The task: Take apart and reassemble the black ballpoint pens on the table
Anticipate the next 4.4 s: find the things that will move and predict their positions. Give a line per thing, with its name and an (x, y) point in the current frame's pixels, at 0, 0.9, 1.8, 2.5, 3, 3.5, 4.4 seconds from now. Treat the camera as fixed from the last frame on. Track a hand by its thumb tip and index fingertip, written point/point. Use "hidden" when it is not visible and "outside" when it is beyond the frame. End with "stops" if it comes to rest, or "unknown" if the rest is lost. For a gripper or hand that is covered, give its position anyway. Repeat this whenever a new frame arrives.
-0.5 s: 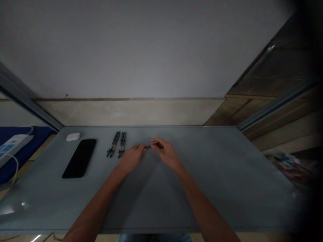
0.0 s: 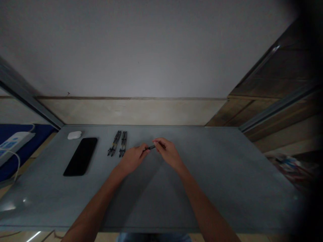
black ballpoint pen barrel: (148, 148) (149, 149) (137, 149) (142, 148) (137, 149) (136, 147) (133, 145)
thin black pen refill with tip: hidden hidden (164, 142) (168, 143) (155, 143) (152, 142) (151, 142)
left hand: (149, 150)/(148, 151) (149, 151)/(149, 151) (145, 143)/(136, 155) (147, 147)/(146, 151) (144, 144)/(142, 152) unknown
right hand: (155, 142)/(152, 143) (153, 144)/(150, 144) (167, 134)/(163, 140) (162, 137)/(161, 144) (158, 139)/(159, 146) (157, 140)/(157, 146) (156, 141)/(156, 146)

